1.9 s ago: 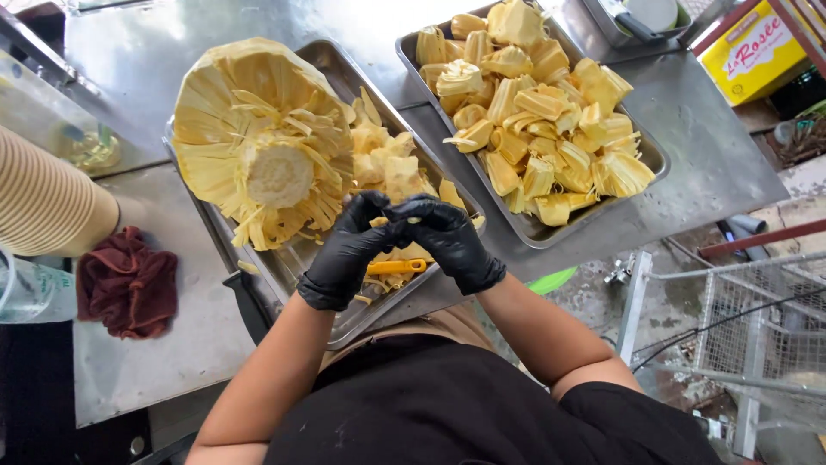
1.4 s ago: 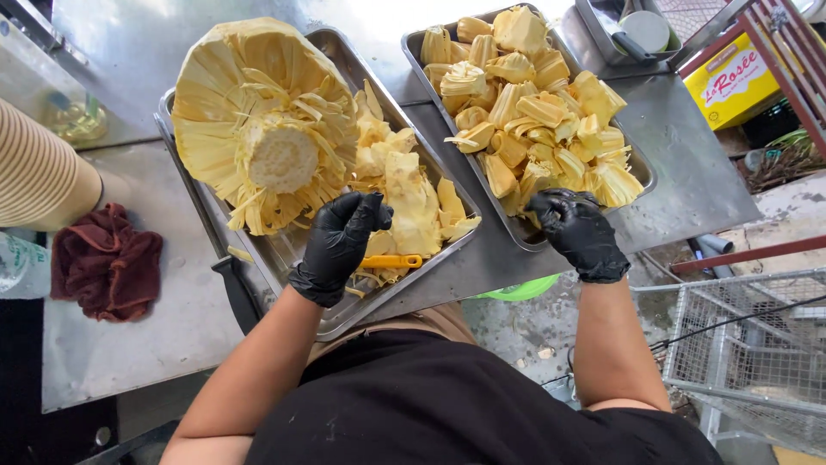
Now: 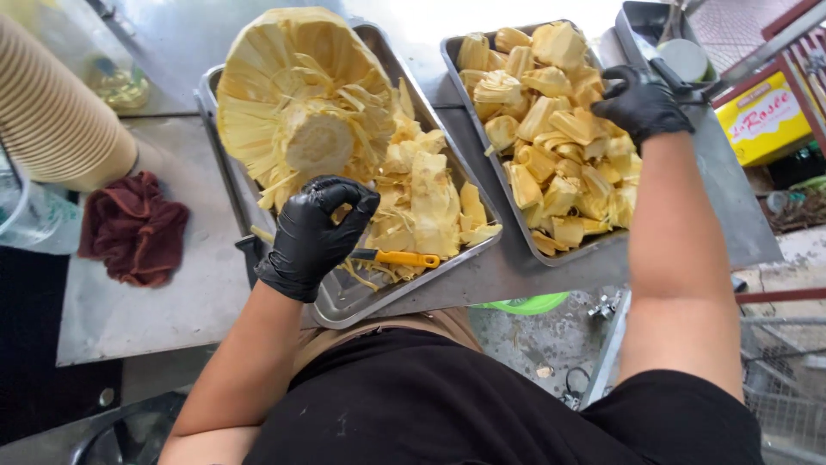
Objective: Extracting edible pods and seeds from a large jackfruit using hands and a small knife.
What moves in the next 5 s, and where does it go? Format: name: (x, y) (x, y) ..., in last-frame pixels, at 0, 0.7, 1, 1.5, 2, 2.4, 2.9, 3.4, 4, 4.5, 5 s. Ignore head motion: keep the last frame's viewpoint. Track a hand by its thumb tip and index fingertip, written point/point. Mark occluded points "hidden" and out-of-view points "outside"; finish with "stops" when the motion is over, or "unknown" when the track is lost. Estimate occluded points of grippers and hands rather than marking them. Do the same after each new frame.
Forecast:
large peeled jackfruit: (306, 103) (306, 103) (306, 103) (288, 86) (259, 88) (260, 79) (278, 111) (305, 169) (310, 156) (272, 133) (279, 123)
left hand: (373, 202)/(363, 205) (184, 133)/(191, 127) (196, 122)/(188, 109) (345, 146)/(303, 79) (290, 115)/(256, 68) (284, 69)/(234, 48) (385, 196)/(337, 138) (339, 294)/(353, 252) (308, 158)/(295, 126) (293, 78)/(284, 44) (289, 88)/(278, 52)
right hand: (601, 100)/(612, 73) (433, 158)/(446, 149) (381, 71)/(381, 67) (384, 80)/(373, 80) (376, 122)/(352, 140) (332, 79)/(288, 84) (352, 41)/(333, 57) (397, 147)/(385, 119) (381, 88)/(369, 81) (284, 164)/(274, 112) (317, 182)/(300, 164)

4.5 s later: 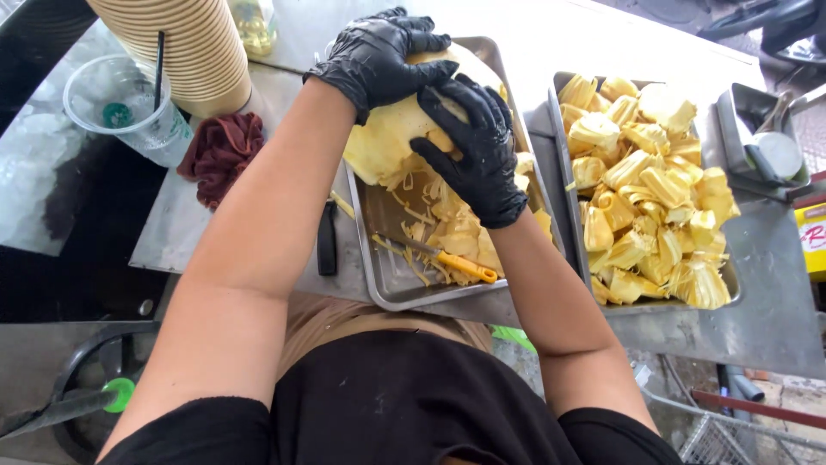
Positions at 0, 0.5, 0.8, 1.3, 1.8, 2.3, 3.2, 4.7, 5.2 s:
large peeled jackfruit: (413, 114) (420, 109) (421, 109) (418, 115) (423, 127) (434, 136) (419, 129) (421, 139) (422, 123)
yellow jackfruit pod: hidden hidden hidden (433, 159) (723, 140) hidden hidden hidden hidden
left hand: (444, 69)/(444, 35) (438, 77)/(436, 41) (440, 73)/(436, 39) (434, 70)/(430, 46) (424, 111)/(436, 76) (409, 132)/(430, 93) (473, 169)/(437, 94) (434, 201)/(444, 117) (414, 181)/(385, 113)
right hand: (413, 145)/(428, 96) (426, 171)/(420, 149) (432, 187)/(424, 174) (459, 201)/(440, 178) (698, 149)/(753, 135) (586, 160)/(620, 129) (455, 200)/(474, 159) (568, 151)/(537, 132) (473, 201)/(482, 169)

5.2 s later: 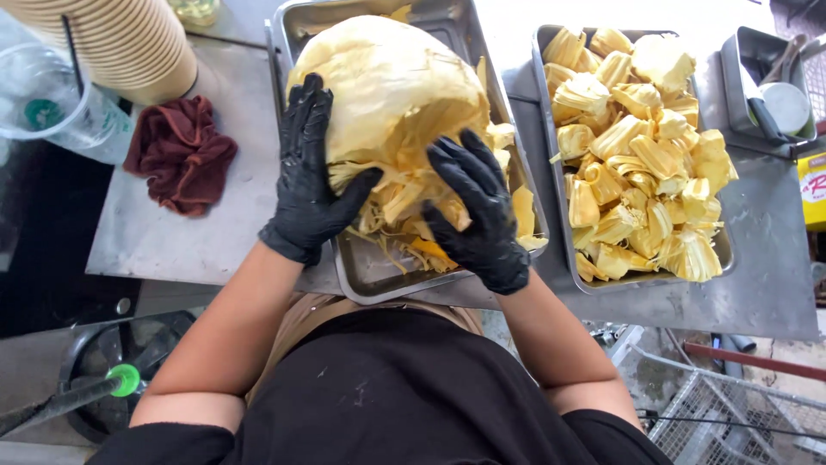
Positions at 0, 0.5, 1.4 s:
large peeled jackfruit: (387, 103) (398, 126) (398, 126)
small yellow-handled knife: (423, 247) (423, 247) (447, 214)
left hand: (374, 173)/(330, 100) (334, 205)/(266, 134) (364, 41)/outside
right hand: (436, 195)/(441, 160) (459, 254)/(450, 228) (481, 248)/(456, 200)

